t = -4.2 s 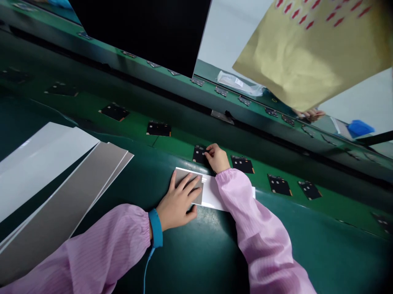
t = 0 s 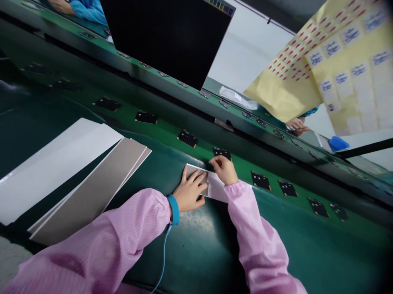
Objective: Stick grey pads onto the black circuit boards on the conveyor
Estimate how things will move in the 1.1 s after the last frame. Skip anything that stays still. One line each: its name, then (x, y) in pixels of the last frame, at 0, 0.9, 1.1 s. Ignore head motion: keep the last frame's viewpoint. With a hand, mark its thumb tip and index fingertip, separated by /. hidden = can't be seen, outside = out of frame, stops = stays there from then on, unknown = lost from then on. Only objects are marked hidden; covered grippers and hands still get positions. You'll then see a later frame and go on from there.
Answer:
small grey pad: (210, 162) (199, 141) (201, 143)
right hand: (212, 160)/(211, 163) (200, 141)/(201, 140) (200, 143)/(199, 144)

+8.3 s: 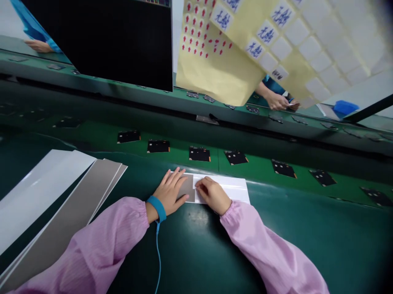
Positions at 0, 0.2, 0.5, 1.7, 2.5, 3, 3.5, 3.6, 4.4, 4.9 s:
small grey pad: (195, 187) (193, 189) (192, 189) (222, 155) hidden hidden hidden hidden hidden hidden
small grey pad: hidden hidden hidden hidden hidden hidden (193, 189) (192, 191) (219, 157) (226, 159)
right hand: (204, 182)/(200, 182) (196, 189)/(194, 189) (195, 190)/(194, 192) (223, 157)/(220, 156) (197, 193)/(194, 193) (198, 177)/(197, 180) (195, 189)/(194, 190) (195, 191)/(194, 192) (219, 156)/(220, 158) (227, 164)/(224, 161)

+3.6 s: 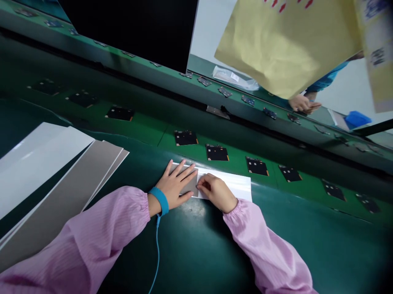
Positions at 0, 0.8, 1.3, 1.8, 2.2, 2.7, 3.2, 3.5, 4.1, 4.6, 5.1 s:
small grey pad: (197, 186) (228, 154) (235, 157) hidden hidden hidden hidden hidden hidden hidden hidden
small grey pad: hidden hidden hidden hidden hidden (197, 190) (219, 159) (226, 151) (233, 155) hidden hidden
right hand: (200, 187)/(199, 187) (228, 153)/(228, 155) (237, 162)/(233, 159) (199, 153)/(200, 151) (203, 178)/(201, 177) (201, 188)/(199, 191) (221, 159)/(220, 161) (228, 150)/(226, 151) (237, 161)/(231, 156) (201, 193)/(198, 194) (200, 192)/(199, 195)

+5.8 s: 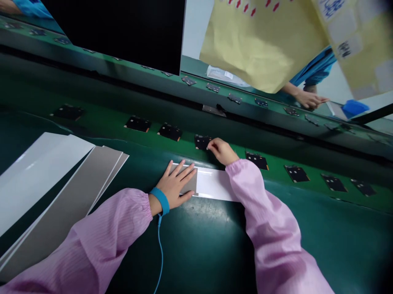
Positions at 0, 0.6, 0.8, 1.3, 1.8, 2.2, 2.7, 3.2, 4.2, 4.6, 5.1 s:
small grey pad: (208, 148) (212, 143) (215, 142) hidden hidden hidden hidden hidden hidden hidden hidden
small grey pad: hidden hidden hidden hidden (197, 193) (206, 177) (210, 139) (215, 142) hidden hidden hidden
small grey pad: hidden hidden hidden hidden hidden hidden hidden hidden (198, 167) (197, 167) (215, 143)
right hand: (210, 147)/(209, 150) (214, 141)/(212, 142) (219, 146)/(213, 143) (206, 185)/(202, 183) (199, 192)/(199, 195) (209, 173)/(207, 176) (212, 139)/(211, 140) (217, 142)/(216, 142) (201, 169)/(198, 170) (200, 167)/(198, 170) (216, 143)/(215, 145)

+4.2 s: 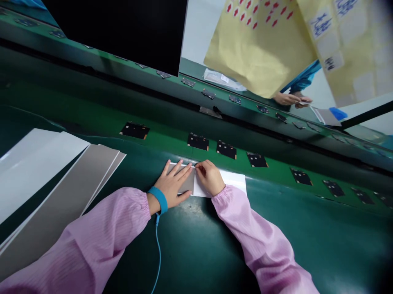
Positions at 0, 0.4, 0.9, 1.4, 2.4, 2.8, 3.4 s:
small grey pad: (195, 167) (195, 167) (212, 144) (216, 145) hidden hidden hidden
small grey pad: hidden hidden hidden hidden (194, 170) (194, 169) (187, 144)
right hand: (199, 168)/(195, 169) (197, 167)/(195, 170) (213, 144)/(212, 146) (218, 145)/(216, 146) (196, 171)/(194, 172) (198, 169)/(196, 171) (188, 143)/(188, 145)

